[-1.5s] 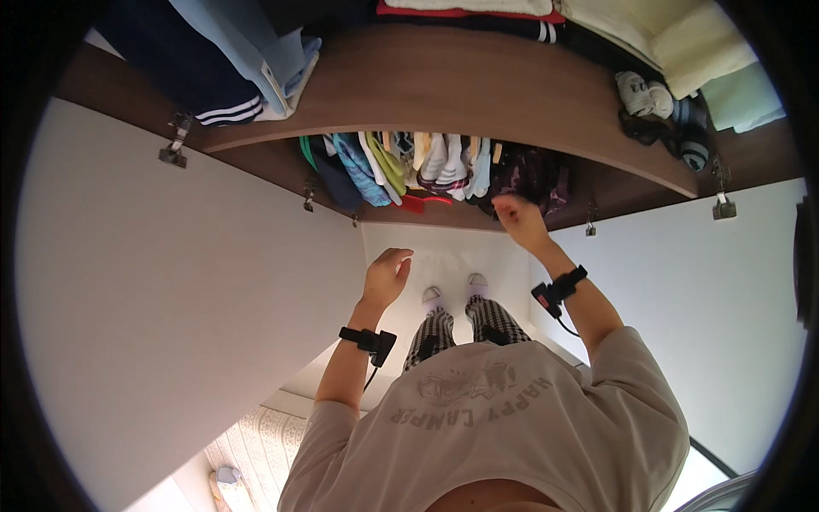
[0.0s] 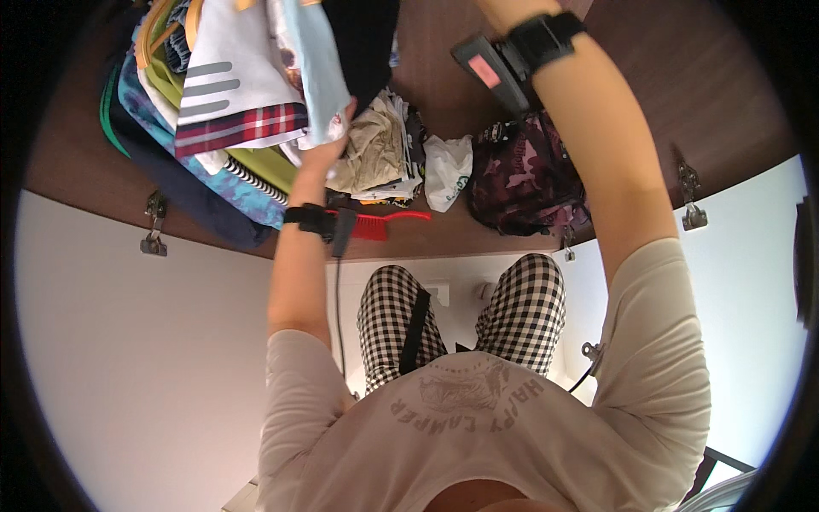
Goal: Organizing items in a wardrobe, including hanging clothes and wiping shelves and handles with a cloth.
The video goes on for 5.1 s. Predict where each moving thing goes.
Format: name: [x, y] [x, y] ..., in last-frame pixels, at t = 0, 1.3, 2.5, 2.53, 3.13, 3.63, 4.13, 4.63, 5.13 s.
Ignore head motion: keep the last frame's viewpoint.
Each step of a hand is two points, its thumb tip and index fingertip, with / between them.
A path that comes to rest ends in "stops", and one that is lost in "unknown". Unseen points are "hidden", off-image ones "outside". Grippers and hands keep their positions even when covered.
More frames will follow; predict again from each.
white T-shirt with green print: [447, 170] [432, 130] [372, 255] [371, 253] [386, 239] [384, 237] [395, 216] [379, 223] [402, 249]
wooden hanger: hidden hidden outside outside outside outside outside [421, 81] [429, 105]
light blue shirt on a hanger: [320, 64] [278, 93] [341, 31] [351, 26] outside [594, 47] stops
black garment on a hanger: [367, 45] [350, 29] outside outside outside outside outside stops
grey printed shirt on a hanger: [288, 38] [318, 13] [318, 13] [318, 13] [318, 13] [378, 32] [469, 36] stops
left hand: [350, 103]/[323, 90] [344, 158]/[320, 121] [386, 222]/[380, 182] [383, 223]/[376, 183] [379, 216]/[373, 183] [379, 216]/[369, 180] [392, 210]/[386, 176] [396, 182]/[393, 154] [374, 204]/[399, 201]
right hand: outside [453, 106]/[451, 101] outside outside unknown

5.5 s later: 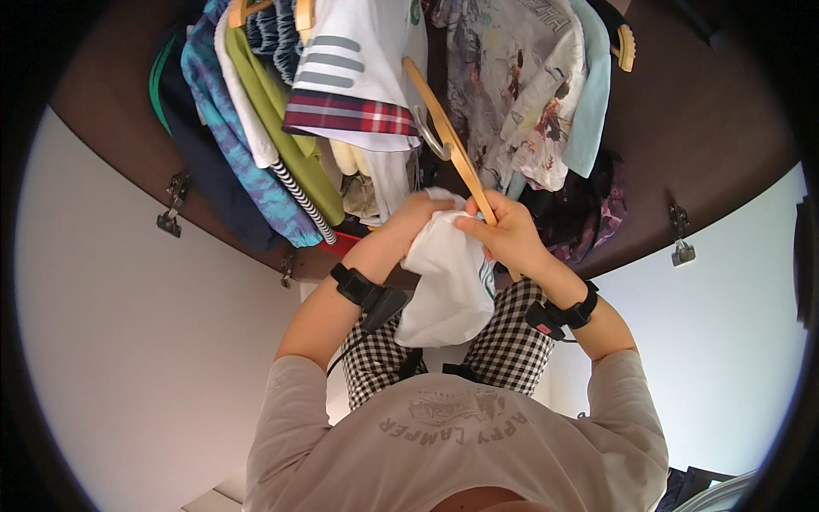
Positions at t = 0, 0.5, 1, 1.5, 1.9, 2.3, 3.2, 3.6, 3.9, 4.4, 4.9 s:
white T-shirt with green print: [448, 275] [421, 210] [429, 230] [418, 164] [410, 204] [431, 219] [448, 206] [437, 213] [415, 220] [404, 229] [480, 253]
wooden hanger: [450, 143] [547, 200] [467, 211] [459, 184] [498, 204] [465, 189] [472, 125] [475, 127] [456, 142] [436, 139] [489, 147]
left hand: [452, 197]/[459, 203] [433, 131]/[428, 131] [470, 148]/[483, 131] [406, 140]/[404, 121] [409, 113]/[408, 119] [471, 138]/[481, 135] [412, 193]/[417, 175] [433, 176]/[421, 146] [394, 204]/[388, 190] [412, 209]/[375, 174] [433, 196]/[432, 176]
right hand: [461, 216]/[471, 215] [593, 219]/[559, 219] [484, 176]/[468, 182] [474, 211]/[460, 206] [524, 206]/[508, 211] [481, 148]/[469, 158] [464, 123]/[469, 128] [451, 141]/[449, 147] [427, 155]/[427, 159] [421, 165]/[418, 162] [497, 171]/[492, 188]

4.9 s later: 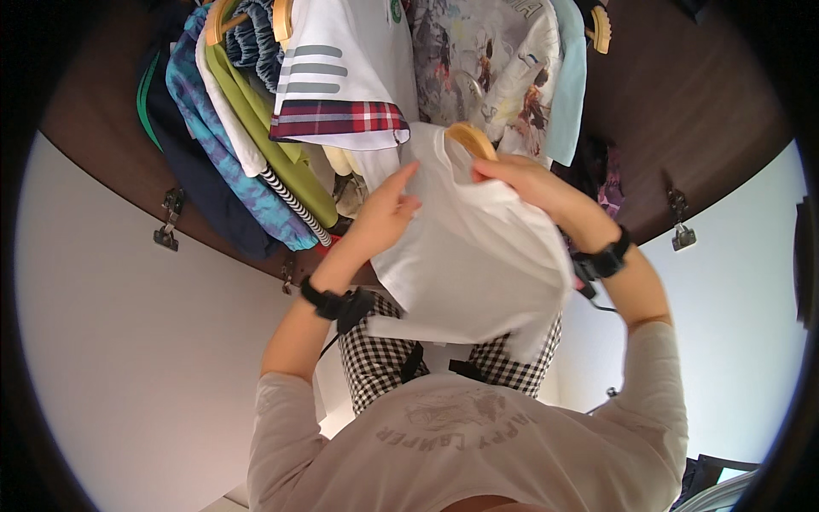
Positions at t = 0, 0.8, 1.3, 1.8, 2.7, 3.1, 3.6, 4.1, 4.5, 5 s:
white T-shirt with green print: [467, 250] [523, 215] [492, 211] [506, 228] [458, 189] [418, 169] [393, 188] [422, 190] [463, 59] [444, 60]
wooden hanger: [471, 141] [586, 140] [546, 171] [521, 139] [465, 56] [449, 22] [427, 48] [426, 47] outside outside
left hand: [418, 195]/[416, 174] [395, 136]/[391, 130] [393, 133]/[383, 105] [416, 128]/[404, 127] [464, 228]/[418, 150] [345, 186]/[335, 192] [345, 215]/[311, 164] [352, 206]/[334, 163] [384, 257]/[374, 225] [367, 241]/[344, 205]
right hand: [477, 166]/[474, 183] [608, 148]/[597, 146] [560, 179]/[580, 193] [537, 167]/[556, 189] [441, 62]/[458, 89] [423, 30]/[438, 56] [406, 42]/[410, 67] [408, 38]/[416, 60] outside outside

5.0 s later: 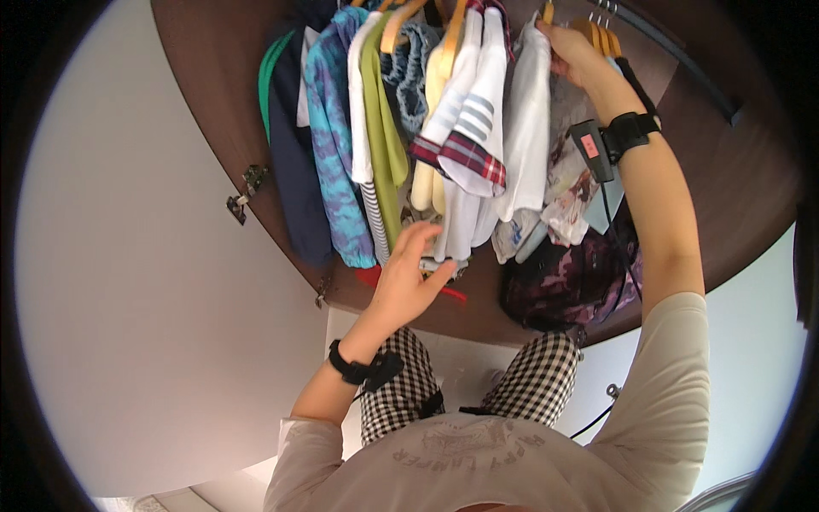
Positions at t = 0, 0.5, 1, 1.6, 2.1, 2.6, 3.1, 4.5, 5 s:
white T-shirt with green print: [527, 128] [431, 119] [431, 119] [431, 119] [431, 119] hidden hidden hidden hidden
wooden hanger: [548, 15] hidden hidden outside outside hidden hidden hidden hidden
light blue shirt on a hanger: [604, 205] [604, 205] [492, 147] [509, 120] stops
black garment on a hanger: [637, 87] [574, 131] [520, 168] [552, 87] stops
grey printed shirt on a hanger: [563, 186] [563, 186] [481, 209] [479, 98] stops
left hand: [454, 263]/[443, 227] [479, 204]/[450, 166] [417, 180]/[405, 177] [447, 195]/[437, 198] [441, 196]/[439, 180] [448, 330]/[445, 316] outside unknown
right hand: [539, 18]/[533, 33] [594, 55]/[599, 61] [499, 18]/[499, 22] [544, 338]/[546, 324] [528, 319]/[528, 318] [597, 432]/[596, 431] unknown

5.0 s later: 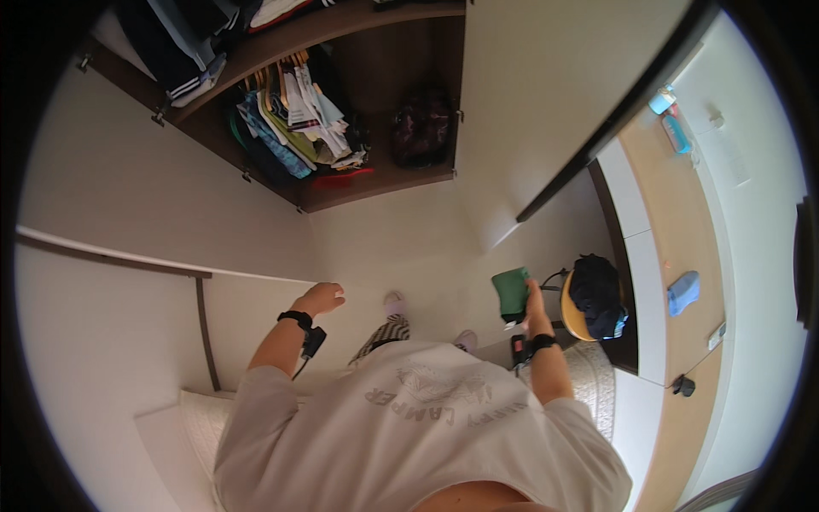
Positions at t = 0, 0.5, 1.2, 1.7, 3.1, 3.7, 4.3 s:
green cleaning cloth: [511, 294] [407, 174] [430, 104] [441, 122] [442, 127] [432, 108] [431, 104]
purple camouflage backpack: [422, 128] [422, 128] [422, 128] [435, 119] [384, 145] [378, 154] [384, 148]
left hand: [342, 298]/[340, 290] [342, 196]/[344, 193] [396, 117]/[394, 115] [445, 118]/[434, 108] [365, 130]/[368, 131] [363, 131]/[362, 130] [370, 127]/[364, 124]
right hand: [528, 275]/[514, 280] [440, 204]/[448, 207] [442, 132]/[448, 135] [448, 138]/[456, 136] [447, 145]/[452, 143] [439, 118]/[444, 117] [440, 110]/[442, 105]

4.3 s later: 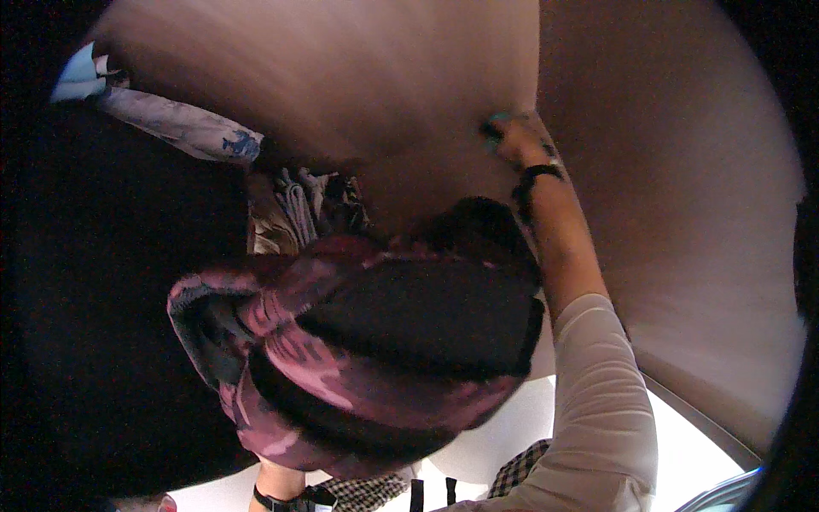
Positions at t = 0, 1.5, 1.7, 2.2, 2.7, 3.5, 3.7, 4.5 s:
green cleaning cloth: [496, 128] [507, 279] [502, 282] [438, 263] [326, 169] [337, 186] [361, 250] [508, 234]
purple camouflage backpack: [365, 346] [432, 134] [467, 137] [467, 137] [467, 137] [467, 137] [467, 137] [451, 128]
left hand: [259, 390]/[237, 354] [417, 71]/[430, 68] [419, 161]/[431, 141] [342, 218]/[332, 203] [267, 214]/[237, 198] [285, 215]/[242, 193] [280, 206]/[240, 189] [366, 207]/[350, 163]
right hand: [513, 134]/[513, 116] [521, 277]/[500, 253] [499, 271]/[491, 254] [440, 276]/[453, 255] [324, 182]/[328, 171] [330, 204]/[331, 181] [357, 270]/[343, 246] [490, 179]/[536, 131]

